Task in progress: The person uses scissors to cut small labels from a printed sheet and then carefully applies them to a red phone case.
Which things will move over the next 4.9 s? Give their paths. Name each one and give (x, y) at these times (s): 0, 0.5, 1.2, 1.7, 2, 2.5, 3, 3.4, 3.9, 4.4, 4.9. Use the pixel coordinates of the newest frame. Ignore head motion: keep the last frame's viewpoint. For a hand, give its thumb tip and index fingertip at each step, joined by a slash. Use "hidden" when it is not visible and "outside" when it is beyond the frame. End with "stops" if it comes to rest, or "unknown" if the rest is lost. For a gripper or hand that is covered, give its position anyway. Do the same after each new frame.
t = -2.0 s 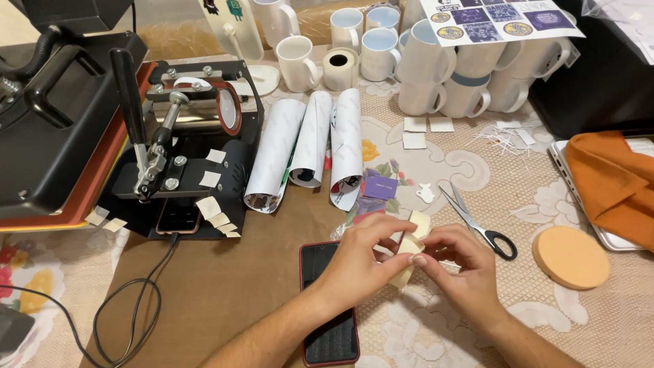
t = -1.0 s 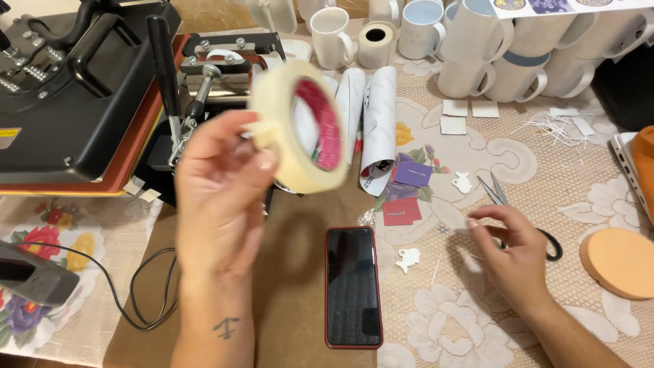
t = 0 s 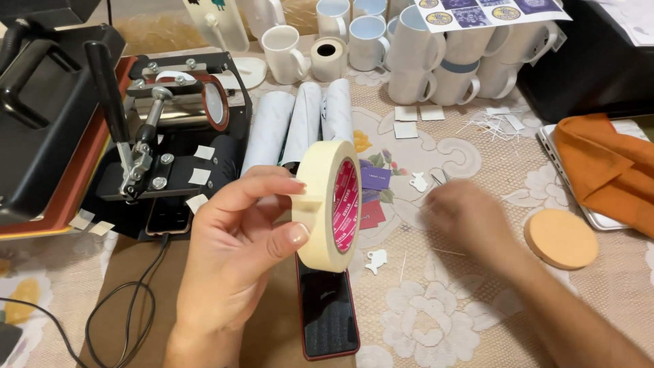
roll of masking tape: (327, 204) (331, 195) (326, 191) (326, 190) (381, 219) (422, 245) (417, 248) (415, 247) (413, 246) stops
left hand: (304, 234)/(295, 191) (309, 217)/(299, 184) (303, 207)/(294, 177) (303, 205)/(295, 174) (380, 237)/(375, 209) (423, 260)/(414, 233) (415, 241)/(416, 235) (414, 243)/(415, 232) (408, 244)/(412, 238) (398, 244)/(407, 242) (405, 242)/(410, 241)
right hand: (425, 211)/(430, 207) (483, 140)/(489, 115) (506, 130)/(505, 115) (513, 139)/(487, 117) (464, 179)/(460, 168) (423, 253)/(431, 236) (425, 247)/(433, 235) (434, 243)/(448, 235) (429, 246)/(440, 246) (420, 249)/(428, 237) (426, 243)/(438, 244)

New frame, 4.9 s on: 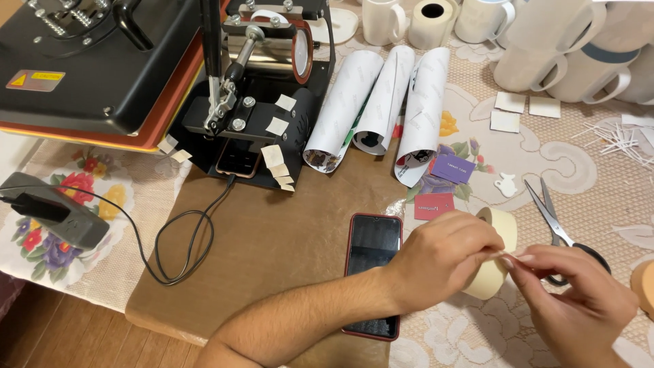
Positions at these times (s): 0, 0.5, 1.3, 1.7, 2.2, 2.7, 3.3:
left hand: (491, 249)/(497, 250) (491, 245)/(475, 215) (498, 256)/(508, 251) (497, 256)/(507, 252) (498, 255)/(509, 248) (495, 252)/(507, 250) (495, 245)/(482, 197)
right hand: (510, 255)/(526, 261) (511, 256)/(521, 254) (514, 265)/(516, 255) (515, 267)/(516, 252) (512, 266)/(513, 254) (516, 264)/(513, 258) (471, 278)/(472, 256)

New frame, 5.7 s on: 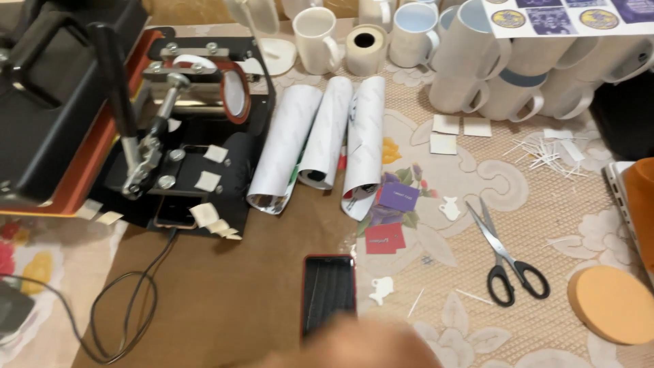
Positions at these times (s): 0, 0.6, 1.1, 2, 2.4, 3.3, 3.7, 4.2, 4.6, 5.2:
phone in red case with cat sticker: (329, 302) (329, 302) (330, 314) (284, 267) (279, 268) stops
small red printed label: (386, 237) (386, 237) (386, 237) (386, 237) (386, 237) (386, 237) (386, 237) (380, 235) (388, 240) (391, 267)
right hand: (533, 199)/(551, 160) (417, 281)/(408, 256) (411, 254)/(409, 241) (418, 307)/(410, 284) (441, 279)/(441, 281) (483, 304)/(489, 305) (552, 193)/(547, 197) (380, 252)/(384, 225) (394, 237)/(397, 241) (402, 261)/(390, 261)

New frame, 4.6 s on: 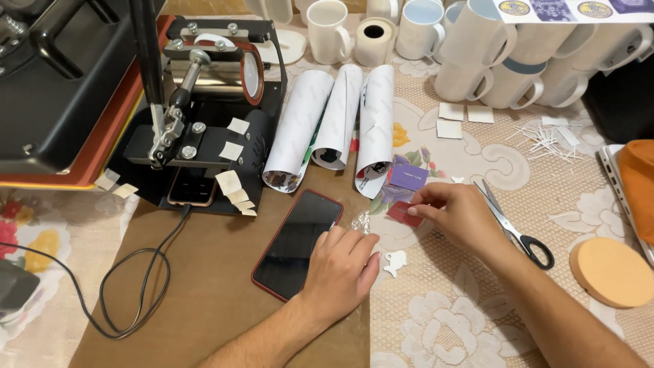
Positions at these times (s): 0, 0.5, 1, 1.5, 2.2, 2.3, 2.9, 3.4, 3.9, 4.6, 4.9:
phone in red case with cat sticker: (296, 243) (296, 243) (296, 243) (296, 243) (296, 243) (296, 243) (306, 241) (384, 291) (406, 296) stops
small red printed label: (405, 214) (411, 235) (389, 249) (385, 240) (380, 243) (382, 247) (357, 232) (388, 235) (405, 247) (401, 248) (396, 249)
left hand: (376, 253)/(377, 240) (375, 245)/(382, 240) (379, 256)/(378, 238) (371, 243)/(368, 238) (373, 245)/(357, 237) (376, 248)/(360, 238) (311, 281)/(271, 240) (350, 295)/(406, 309) (384, 322)/(385, 349) (387, 249)/(388, 247) (382, 256)/(383, 252)
right hand: (410, 211)/(413, 214) (423, 228)/(410, 229) (401, 266)/(391, 244) (396, 257)/(400, 244) (397, 247)/(385, 238) (391, 252)/(385, 241) (365, 234)/(368, 224) (395, 238)/(403, 222) (414, 250)/(422, 236) (409, 251)/(415, 232) (404, 251)/(407, 234)

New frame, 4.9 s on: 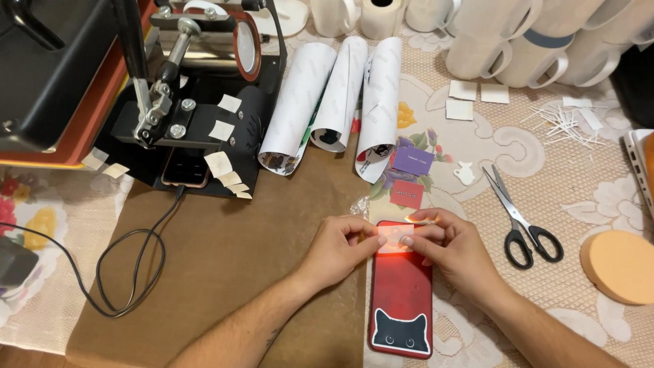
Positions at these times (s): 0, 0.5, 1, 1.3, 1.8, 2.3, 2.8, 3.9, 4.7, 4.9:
left hand: (380, 245)/(381, 241) (382, 239)/(367, 254) (384, 240)/(380, 250) (383, 239)/(378, 251) (381, 239)/(378, 250) (385, 238)/(374, 247) (381, 234)/(373, 242) (364, 210)/(367, 234) (381, 238)/(380, 241) (380, 237)/(379, 240)
right hand: (404, 241)/(408, 222) (406, 244)/(402, 251) (404, 246)/(402, 256) (404, 246)/(404, 258) (408, 240)/(404, 253) (400, 240)/(393, 249) (405, 239)/(395, 254) stops

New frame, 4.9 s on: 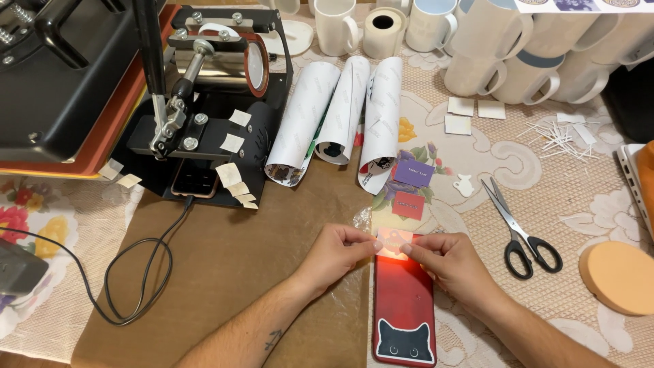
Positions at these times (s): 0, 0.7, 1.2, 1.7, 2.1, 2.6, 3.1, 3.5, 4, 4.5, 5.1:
small red printed label: (408, 205) (408, 205) (408, 205) (408, 205) (408, 205) (408, 204) (404, 211) (416, 217) (424, 224) (393, 252) (393, 251)
white cat-shaped pendant blank: hidden (401, 250) (400, 257) (403, 256) (387, 251) (384, 246) (385, 247) (387, 248) (386, 249) hidden hidden
left hand: (382, 245)/(381, 248) (385, 250)/(381, 260) (401, 259)/(392, 290) (387, 244)/(383, 232) (383, 254)/(385, 246) (379, 251)/(380, 243) (381, 251)/(381, 244) (381, 252)/(382, 244) (381, 253)/(382, 245) (383, 253)/(384, 245) (386, 252)/(384, 245)
right hand: (402, 246)/(399, 260) (409, 240)/(427, 274) (406, 251)/(412, 270) (405, 255)/(407, 262) (397, 246)/(391, 246) (413, 212)/(418, 196) (408, 205)/(407, 200) (426, 234)/(426, 212) (434, 224)/(425, 210) (401, 250)/(395, 239) (395, 247)/(399, 230)

